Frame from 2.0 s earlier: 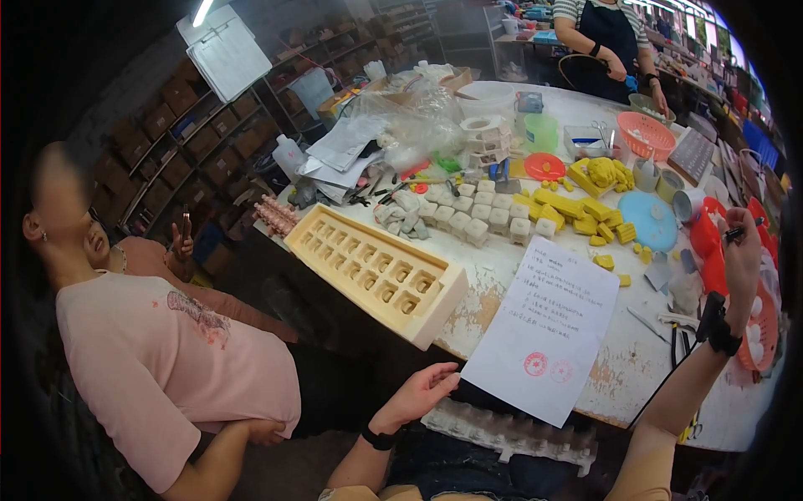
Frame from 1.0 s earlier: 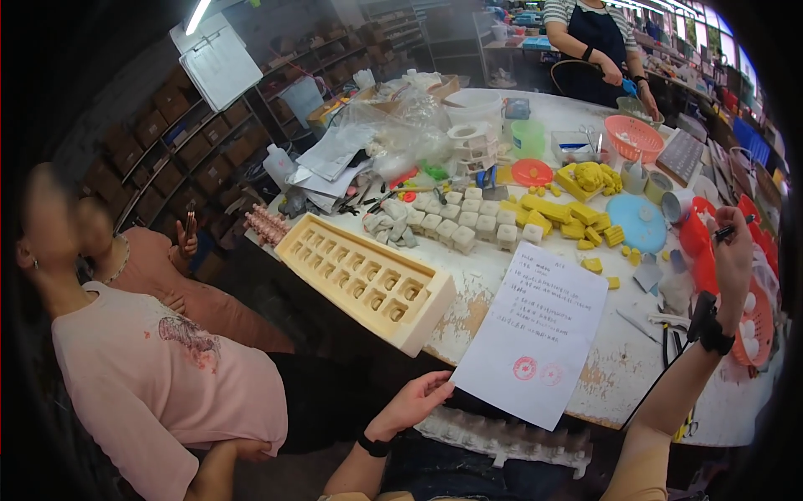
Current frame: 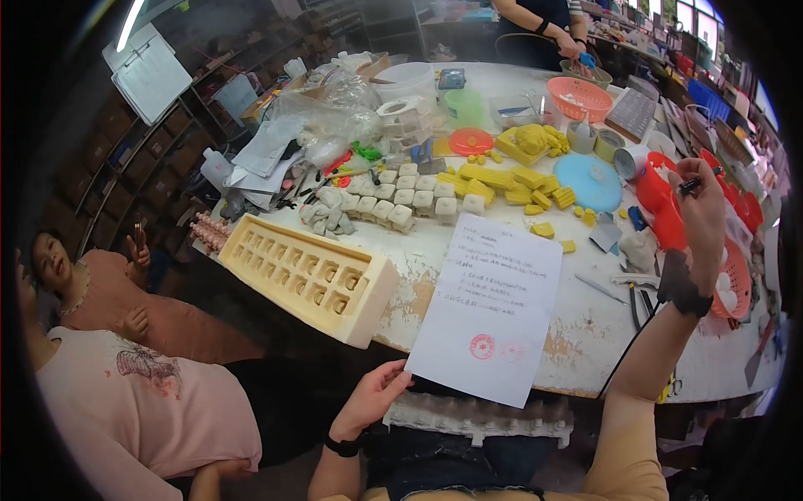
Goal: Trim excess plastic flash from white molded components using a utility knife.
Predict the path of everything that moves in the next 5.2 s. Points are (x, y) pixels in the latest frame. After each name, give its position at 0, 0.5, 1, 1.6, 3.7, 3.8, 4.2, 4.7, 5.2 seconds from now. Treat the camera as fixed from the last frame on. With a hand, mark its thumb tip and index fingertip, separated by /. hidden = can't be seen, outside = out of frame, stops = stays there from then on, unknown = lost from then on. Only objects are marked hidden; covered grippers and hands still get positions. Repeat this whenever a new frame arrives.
handwritten paper sheet with two red round stamps: (487, 309) (487, 309) (488, 308) (490, 308) (488, 308) (488, 308) (489, 318) (480, 358) (473, 375)
black ballpoint pen: (693, 184) (686, 182) (689, 182) (688, 183) (685, 182) (685, 182) (685, 182) (648, 177) (653, 176)
left hand: (407, 375)/(414, 363) (403, 374)/(411, 364) (406, 375)/(413, 363) (406, 373)/(414, 364) (406, 364)/(411, 366) (406, 364)/(410, 366) (407, 368)/(402, 364) (402, 416)/(399, 405) (391, 433)/(395, 420)
right hand: (672, 171)/(677, 167) (671, 177)/(674, 165) (671, 176)/(677, 166) (667, 172)/(675, 166) (666, 172)/(674, 169) (665, 172)/(674, 169) (664, 171)/(671, 165) (624, 179)/(635, 168) (628, 177)/(639, 167)

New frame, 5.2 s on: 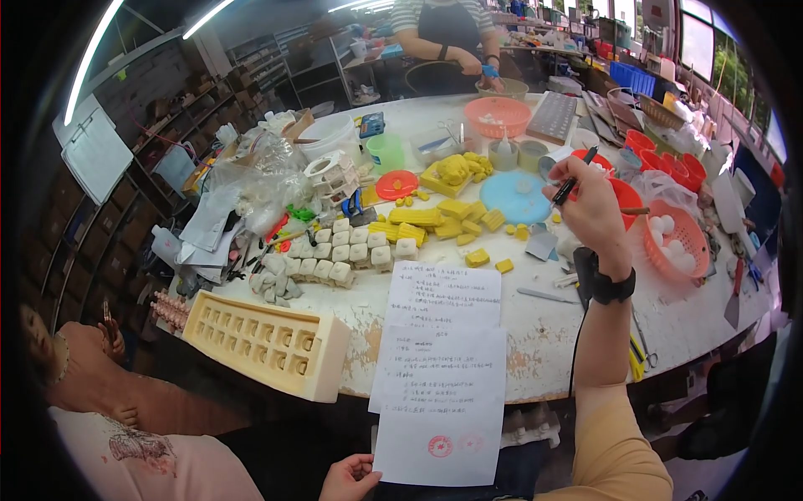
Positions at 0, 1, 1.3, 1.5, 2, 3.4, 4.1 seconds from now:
handwritten paper sheet with two red round stamps: (442, 406) (440, 414) (438, 415) (440, 415) (438, 416) (463, 395) (460, 389)
left hand: (382, 473)/(382, 461) (383, 481)/(386, 468) (381, 486)/(385, 470) (382, 485)/(386, 470) (382, 487)/(386, 471) (401, 460)/(403, 452) (403, 440)/(407, 437)

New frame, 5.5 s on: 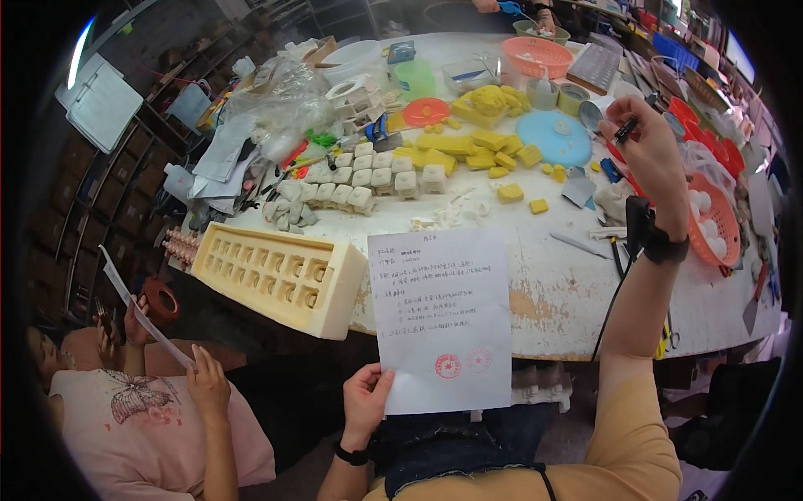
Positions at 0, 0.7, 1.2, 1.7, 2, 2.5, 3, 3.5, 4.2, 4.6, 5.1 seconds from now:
black ballpoint pen: (626, 129) (627, 127) (630, 127) (628, 127) (628, 126) (628, 127) (629, 126) (641, 120) (754, 166) (641, 339) (612, 408)
right hand: (602, 124)/(612, 114) (604, 120)/(613, 112) (605, 118)/(613, 110) (604, 119)/(612, 110) (604, 119)/(612, 109) (603, 119)/(612, 111) (604, 118)/(613, 111) (616, 103)/(621, 103) unknown

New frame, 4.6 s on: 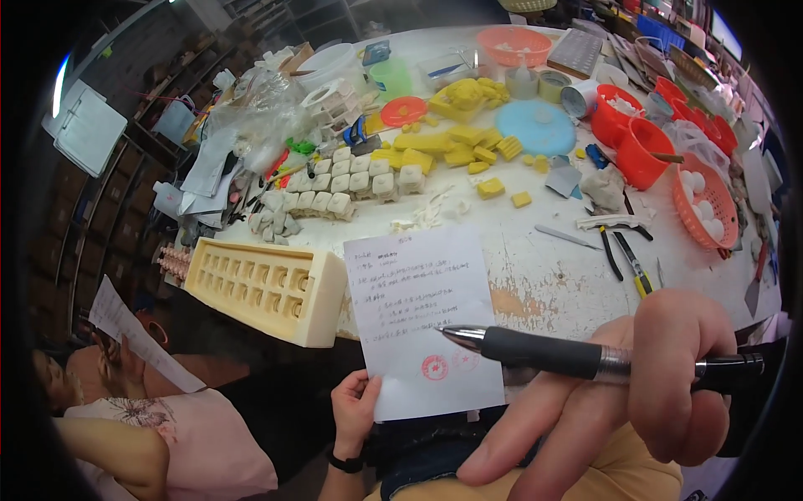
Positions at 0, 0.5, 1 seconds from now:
black ballpoint pen: (600, 358) (590, 416) (580, 421)
right hand: (706, 382)/(627, 416) (640, 418)/(576, 452) (686, 475)/(585, 476)

